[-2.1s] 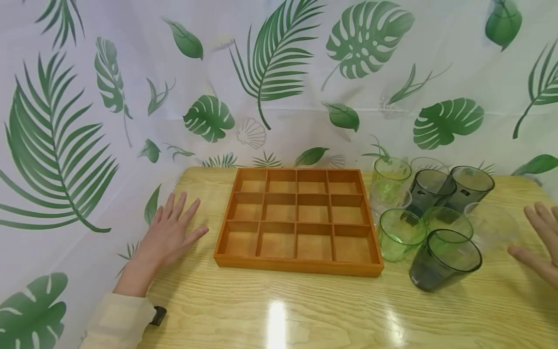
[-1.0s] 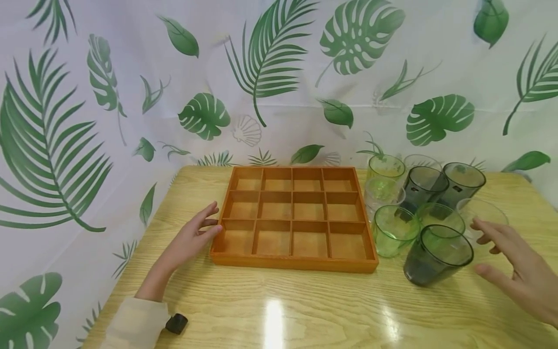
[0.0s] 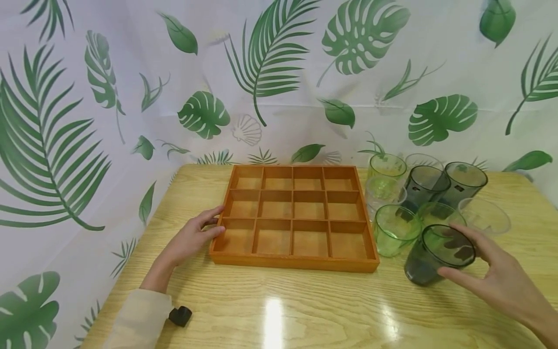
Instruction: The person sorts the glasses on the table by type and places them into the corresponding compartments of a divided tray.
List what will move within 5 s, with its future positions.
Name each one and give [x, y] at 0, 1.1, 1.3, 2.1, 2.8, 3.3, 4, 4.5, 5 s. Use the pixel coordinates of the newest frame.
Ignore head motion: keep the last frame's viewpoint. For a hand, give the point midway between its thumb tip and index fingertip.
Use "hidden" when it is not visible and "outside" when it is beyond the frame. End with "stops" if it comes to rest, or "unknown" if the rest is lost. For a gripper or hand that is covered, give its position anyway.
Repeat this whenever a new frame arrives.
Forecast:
dark gray glass: [439, 255] [429, 266] [422, 266] [368, 270] [315, 277] [283, 283] [265, 273] [269, 246] [275, 218]
right hand: [436, 237] [424, 244] [419, 244] [368, 252] [318, 259] [289, 267] [272, 254] [278, 226] [283, 199]

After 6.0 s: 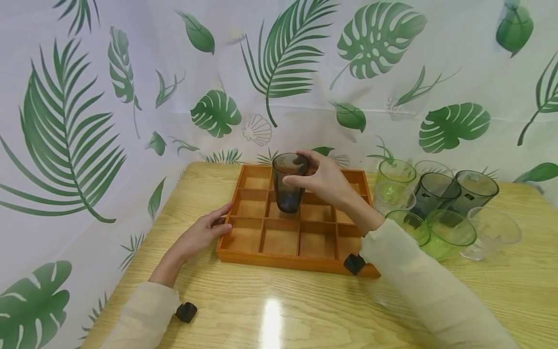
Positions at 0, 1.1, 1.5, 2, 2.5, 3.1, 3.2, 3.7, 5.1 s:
dark gray glass: [289, 182] [290, 159] [288, 164] [287, 169] stops
right hand: [298, 166] [300, 147] [296, 154] [297, 162] [309, 160] [333, 167] [344, 169] [391, 177] [496, 189]

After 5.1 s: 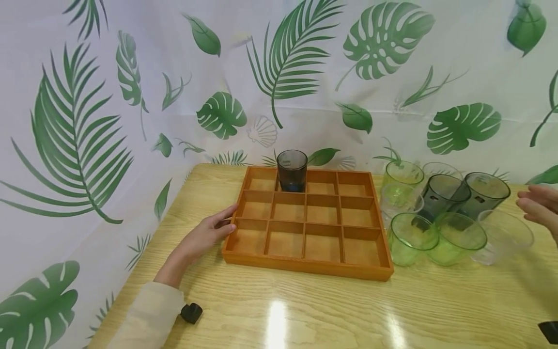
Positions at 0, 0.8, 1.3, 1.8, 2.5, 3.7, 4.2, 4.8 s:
dark gray glass: [480, 195] [480, 195] [481, 194] [481, 194] [499, 184] hidden hidden [497, 192]
right hand: [507, 191] [491, 188] [478, 186] [477, 187] [497, 170] unknown

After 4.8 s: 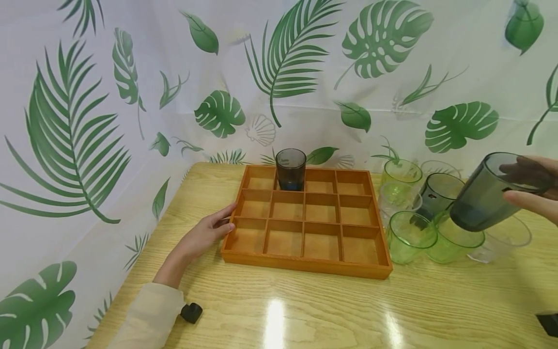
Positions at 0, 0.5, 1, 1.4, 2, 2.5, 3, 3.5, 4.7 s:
dark gray glass: [495, 191] [465, 198] [418, 207] [386, 218] [348, 237] [335, 238] [330, 219] [326, 198] [326, 163]
right hand: [495, 173] [467, 181] [423, 192] [392, 201] [352, 220] [341, 220] [336, 200] [331, 179] [329, 154]

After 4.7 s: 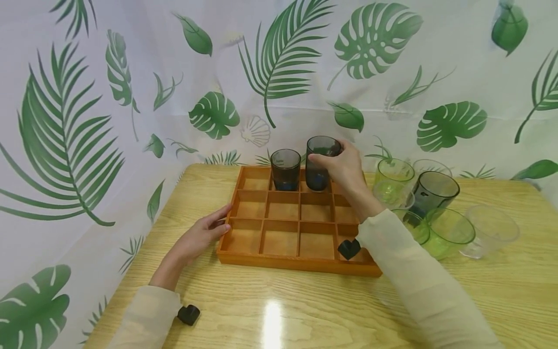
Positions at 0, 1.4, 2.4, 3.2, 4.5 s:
right hand: [323, 154] [344, 158] [424, 168] [454, 176] [428, 186]

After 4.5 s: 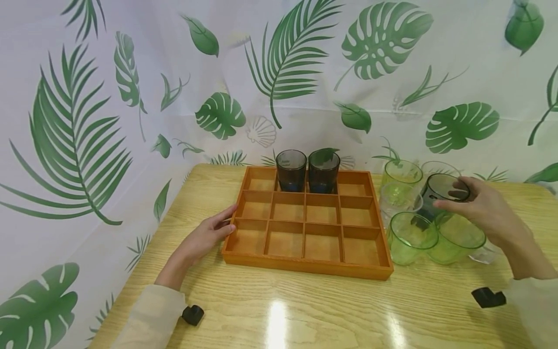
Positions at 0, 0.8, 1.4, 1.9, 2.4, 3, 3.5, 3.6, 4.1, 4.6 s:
dark gray glass: [442, 198] [449, 191] [467, 177] [450, 173] [416, 174] [379, 184] [372, 186] [372, 185] [368, 174] [361, 164]
right hand: [437, 188] [446, 181] [462, 164] [452, 157] [421, 158] [385, 168] [378, 167] [377, 165] [371, 156] [364, 148]

